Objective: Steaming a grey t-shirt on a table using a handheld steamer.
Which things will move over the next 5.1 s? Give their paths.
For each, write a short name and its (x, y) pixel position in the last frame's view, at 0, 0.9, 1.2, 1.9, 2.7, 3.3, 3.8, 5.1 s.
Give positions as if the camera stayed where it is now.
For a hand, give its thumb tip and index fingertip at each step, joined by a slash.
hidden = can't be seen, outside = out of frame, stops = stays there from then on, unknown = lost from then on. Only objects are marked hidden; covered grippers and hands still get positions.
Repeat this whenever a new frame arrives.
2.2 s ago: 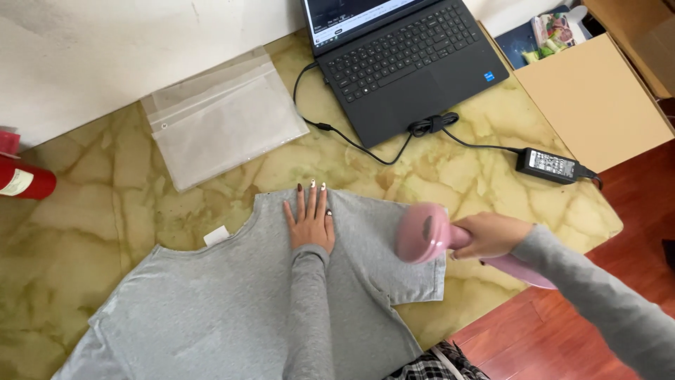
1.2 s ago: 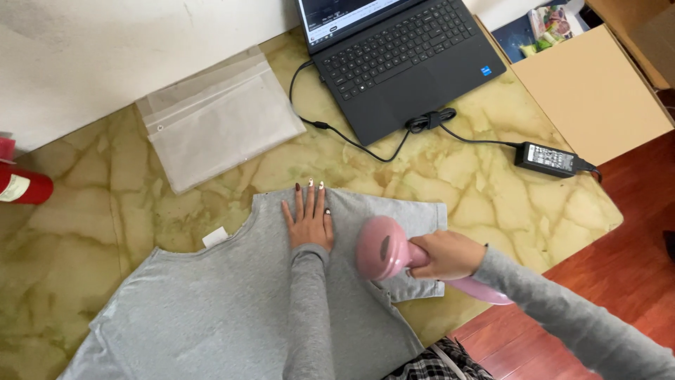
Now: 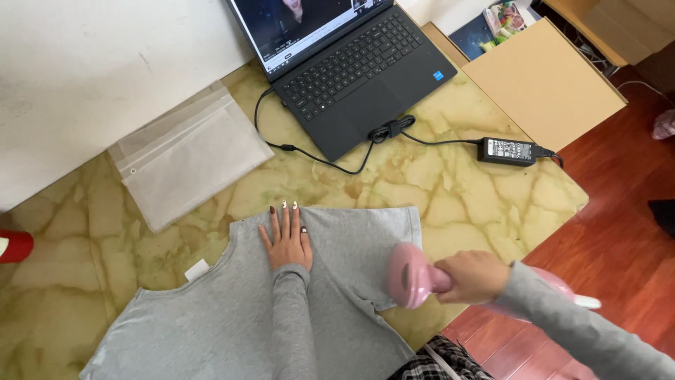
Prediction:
pink handheld garment steamer: (443, 281) (497, 244) (506, 277) (486, 349) outside outside outside outside
left hand: (304, 233)/(296, 207) (303, 234)/(294, 207) (302, 233)/(291, 208) (298, 348)/(276, 329) outside outside outside outside
right hand: (438, 300)/(441, 283) (494, 225)/(480, 225) (497, 247)/(488, 254) (475, 325)/(455, 321) outside outside outside outside

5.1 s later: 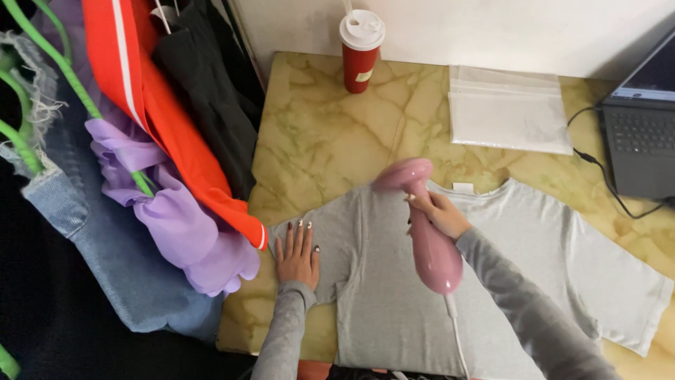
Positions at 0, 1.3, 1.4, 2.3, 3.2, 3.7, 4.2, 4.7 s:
pink handheld garment steamer: (425, 227) (478, 246) (494, 263) (534, 245) (560, 282) (567, 247) outside outside
right hand: (400, 201)/(401, 209) (460, 214)/(456, 217) (480, 228)/(473, 229) (532, 214)/(520, 216) (567, 250)/(549, 251) (572, 214)/(561, 222) (459, 370)/(451, 364) outside

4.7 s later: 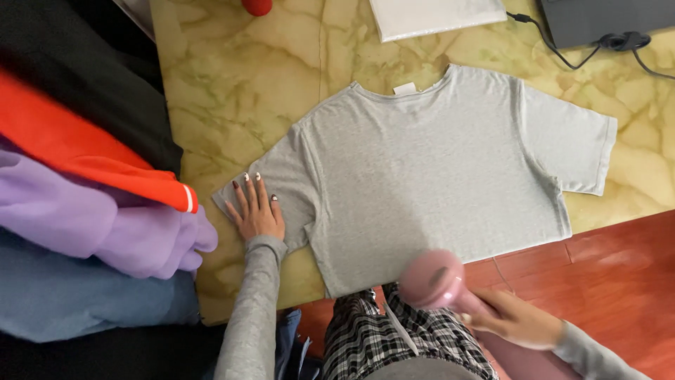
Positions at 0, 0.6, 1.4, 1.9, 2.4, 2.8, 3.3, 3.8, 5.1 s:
pink handheld garment steamer: (487, 329) (483, 305) (508, 281) (590, 337) (540, 281) (614, 331) (569, 286) (643, 317) (387, 195)
left hand: (273, 201)/(257, 178) (368, 238)/(365, 212) (388, 227)/(388, 199) (392, 226)/(391, 198) (390, 227)/(391, 199) (392, 227)/(391, 198) (392, 227)/(392, 198) (392, 227)/(392, 198) (277, 197)/(255, 177)
right hand: (462, 321)/(457, 315) (452, 288)/(452, 290) (480, 266)/(464, 263) (564, 321)/(543, 309) (513, 266)/(514, 270) (583, 307)/(568, 306) (546, 269)/(532, 270) (621, 291)/(599, 292) (357, 181)/(359, 186)

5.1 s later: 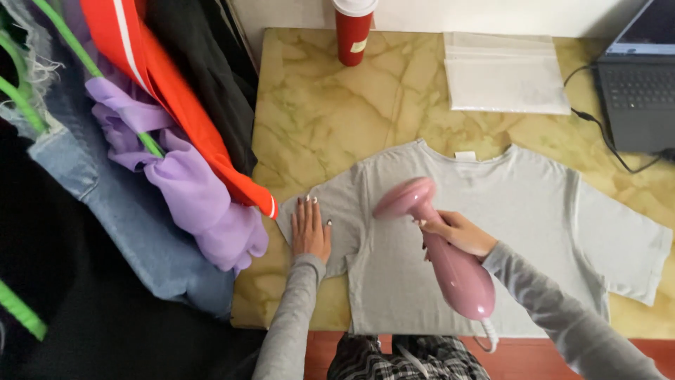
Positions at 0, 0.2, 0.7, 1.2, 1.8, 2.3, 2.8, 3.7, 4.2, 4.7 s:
pink handheld garment steamer: (441, 248) (431, 211) (418, 214) (397, 227) (390, 220) (377, 217) (371, 214) (340, 216) (377, 256) (319, 220)
left hand: (328, 224)/(315, 201) (329, 226)/(310, 202) (304, 232)/(289, 209) (289, 230)/(281, 212) (284, 228)/(276, 208) (286, 229)/(280, 209) (286, 231)/(279, 208) (284, 228)/(275, 205) (283, 229)/(275, 211) (282, 229)/(274, 216)
right hand: (416, 229)/(414, 233) (409, 189)/(408, 197) (389, 197)/(389, 209) (368, 213)/(371, 218) (359, 206)/(364, 213) (353, 212)/(354, 218) (342, 203)/(345, 211) (309, 212)/(318, 216) (349, 250)/(359, 253) (291, 218)/(301, 223)

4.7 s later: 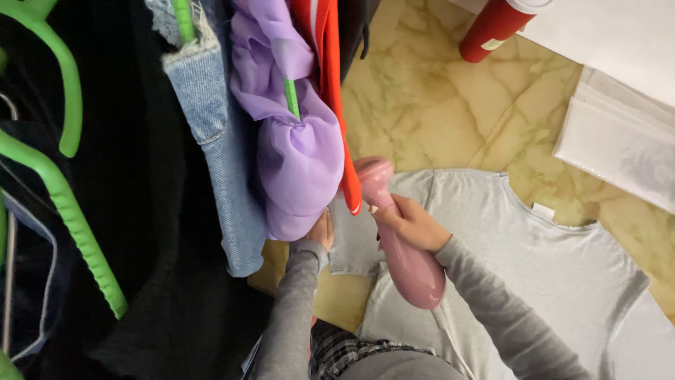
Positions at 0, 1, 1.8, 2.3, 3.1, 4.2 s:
pink handheld garment steamer: (394, 234) (391, 234) (416, 276) (406, 255) (415, 235) (394, 241)
right hand: (366, 220)/(372, 228) (360, 222)/(366, 226) (395, 245)/(394, 249) (380, 227)/(384, 232) (387, 208)/(389, 219) (362, 227)/(368, 234)

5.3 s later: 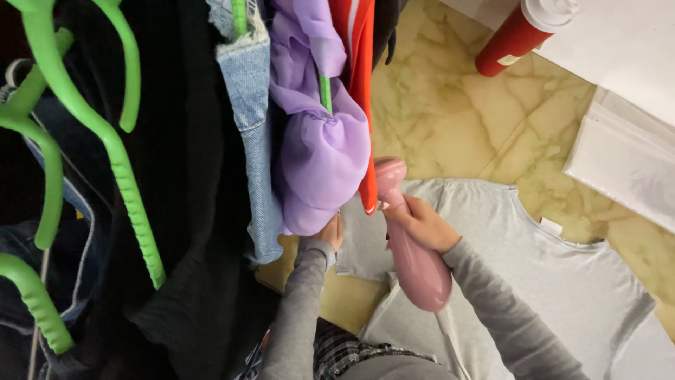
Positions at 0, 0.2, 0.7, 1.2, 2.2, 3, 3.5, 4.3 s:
pink handheld garment steamer: (404, 235) (418, 270) (435, 296) (423, 262) (439, 264) (460, 238) (461, 314) (468, 290)
right hand: (372, 216)/(376, 226) (396, 243)/(400, 247) (408, 270)/(414, 281) (400, 230)/(405, 241) (413, 237)/(414, 248) (439, 204)/(439, 218) (437, 286)/(440, 295) (446, 257)/(439, 262)

